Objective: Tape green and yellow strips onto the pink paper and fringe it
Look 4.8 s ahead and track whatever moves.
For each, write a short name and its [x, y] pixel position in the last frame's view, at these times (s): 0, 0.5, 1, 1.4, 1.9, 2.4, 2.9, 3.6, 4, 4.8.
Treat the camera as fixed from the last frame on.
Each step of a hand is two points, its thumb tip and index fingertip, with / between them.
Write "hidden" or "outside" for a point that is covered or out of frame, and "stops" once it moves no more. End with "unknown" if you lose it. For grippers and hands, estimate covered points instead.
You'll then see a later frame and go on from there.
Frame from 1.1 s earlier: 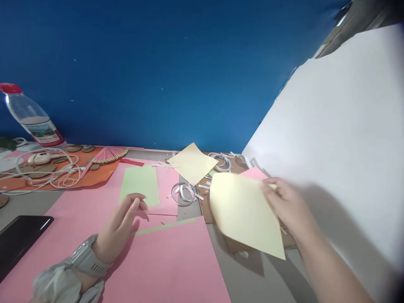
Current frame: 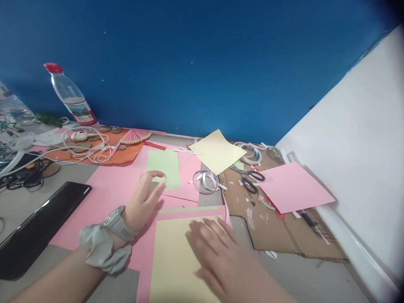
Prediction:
pale yellow paper sheet: [189, 263] [183, 258] [190, 248] stops
left hand: [163, 185]/[165, 178] [151, 174]/[157, 176] [186, 226]/[180, 216] [182, 226]/[177, 212] [184, 229]/[178, 211] [179, 222]/[177, 210] [181, 223]/[179, 208] [182, 223]/[181, 204] [161, 176]/[168, 184] [170, 185]/[180, 195]
right hand: [201, 263]/[189, 234] [186, 284]/[174, 238] [186, 278]/[176, 234] [187, 276]/[176, 233] [188, 274]/[177, 232] unknown

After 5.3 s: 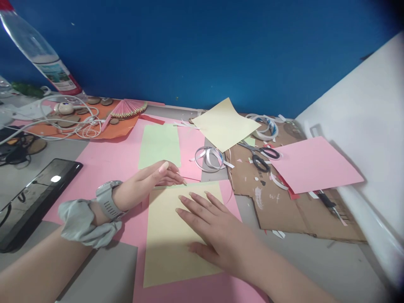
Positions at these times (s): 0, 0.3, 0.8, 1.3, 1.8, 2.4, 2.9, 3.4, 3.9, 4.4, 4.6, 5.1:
pale yellow paper sheet: [189, 227] [189, 227] [189, 227] [189, 227] [189, 227] [192, 227] [193, 227] [192, 228] [191, 231] [191, 231] [199, 226] [216, 226]
narrow green paper strip: [186, 184] [185, 184] [189, 184] [190, 184] [192, 184] [195, 183] [197, 184] [198, 185] [160, 190] stops
left hand: [168, 163]/[180, 174] [168, 162]/[179, 174] [179, 191]/[181, 188] [180, 190]/[186, 188] [179, 195]/[189, 195] [185, 201]/[185, 187] [185, 203]/[185, 187] [187, 217]/[189, 186] [189, 219]/[190, 188] [187, 218]/[190, 191] [182, 193]/[184, 198] [188, 256]/[193, 262]
right hand: [192, 243]/[178, 212] [191, 242]/[177, 212] [191, 239]/[180, 211] [204, 220]/[196, 196] [207, 214]/[201, 197] [209, 203]/[217, 195] [213, 201]/[219, 191] [209, 203]/[219, 192] [218, 200]/[222, 204] [228, 192]/[230, 202] [240, 189]/[243, 198] [255, 176]/[258, 180]

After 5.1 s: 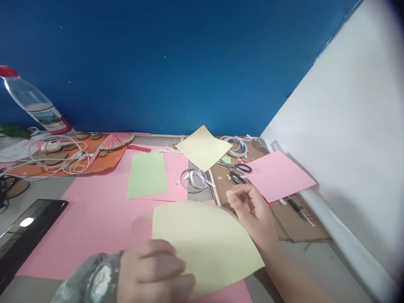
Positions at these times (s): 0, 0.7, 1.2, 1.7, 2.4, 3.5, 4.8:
pale yellow paper sheet: [201, 246] [198, 236] [183, 200] [188, 201] stops
thin roll of double-sided tape: [194, 180] [192, 168] [252, 153] [197, 209] [185, 209] [197, 220] [202, 209]
left hand: [176, 284]/[183, 290] [179, 271]/[186, 276] [173, 242]/[180, 246] [187, 221]/[197, 213] [194, 224]/[198, 236] [194, 229]/[198, 247] [183, 216]/[182, 228]
right hand: [229, 192]/[232, 196] [198, 175]/[196, 178] [255, 165]/[257, 166] [209, 223]/[206, 229] [206, 215]/[194, 199] [210, 221]/[207, 227] [211, 219]/[214, 227]

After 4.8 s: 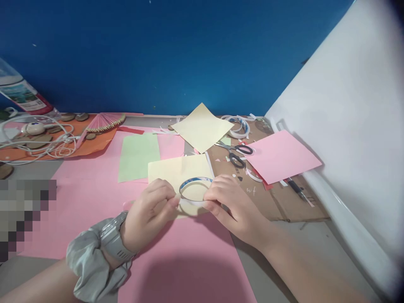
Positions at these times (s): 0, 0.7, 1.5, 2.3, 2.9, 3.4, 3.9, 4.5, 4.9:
thin roll of double-sided tape: [196, 192] [215, 179] [213, 189] [232, 181] [232, 188] [228, 189] [228, 186] [226, 188] [226, 189]
left hand: [176, 198]/[174, 211] [161, 179]/[172, 189] [175, 193]/[174, 200] [161, 200]/[151, 212] [157, 205]/[146, 216] [157, 207]/[145, 217] [160, 208]/[149, 217] [156, 219]/[145, 232] [157, 220]/[146, 234]
right hand: [205, 201]/[208, 209] [221, 193]/[222, 202] [213, 192]/[217, 200] [239, 191]/[242, 201] [231, 196]/[231, 202] [227, 202]/[235, 213] [229, 198]/[226, 202] [228, 201]/[228, 207] [229, 202]/[228, 208]

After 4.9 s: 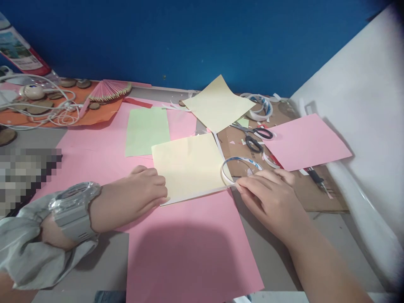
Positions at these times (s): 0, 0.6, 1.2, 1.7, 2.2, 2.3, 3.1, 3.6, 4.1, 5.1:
left hand: [167, 197]/[155, 208] [165, 197]/[157, 209] [162, 197]/[157, 209] [159, 199]/[156, 211] [161, 198]/[158, 207] [160, 198]/[157, 207] [163, 197]/[168, 198] [162, 199]/[177, 201] [160, 198]/[177, 201] [161, 199]/[180, 201]

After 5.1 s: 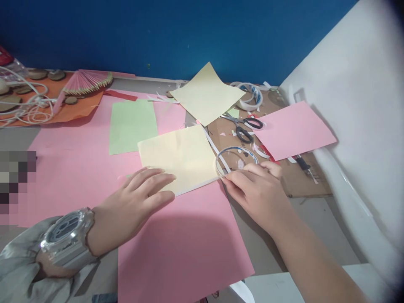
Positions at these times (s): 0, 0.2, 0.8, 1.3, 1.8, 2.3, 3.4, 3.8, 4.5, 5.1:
left hand: [150, 196]/[170, 197] [150, 197]/[170, 197] [150, 196]/[171, 196] [151, 196]/[172, 195] [147, 197]/[176, 194] [143, 198]/[179, 193] [153, 195]/[185, 189] [155, 192]/[187, 188] [163, 190]/[194, 187] [195, 215]/[201, 176]
right hand: [231, 176]/[234, 187] [230, 176]/[233, 187] [232, 177]/[235, 190] [229, 176]/[235, 188] [229, 178]/[235, 188] [237, 179]/[235, 190] [238, 182]/[233, 190] stops

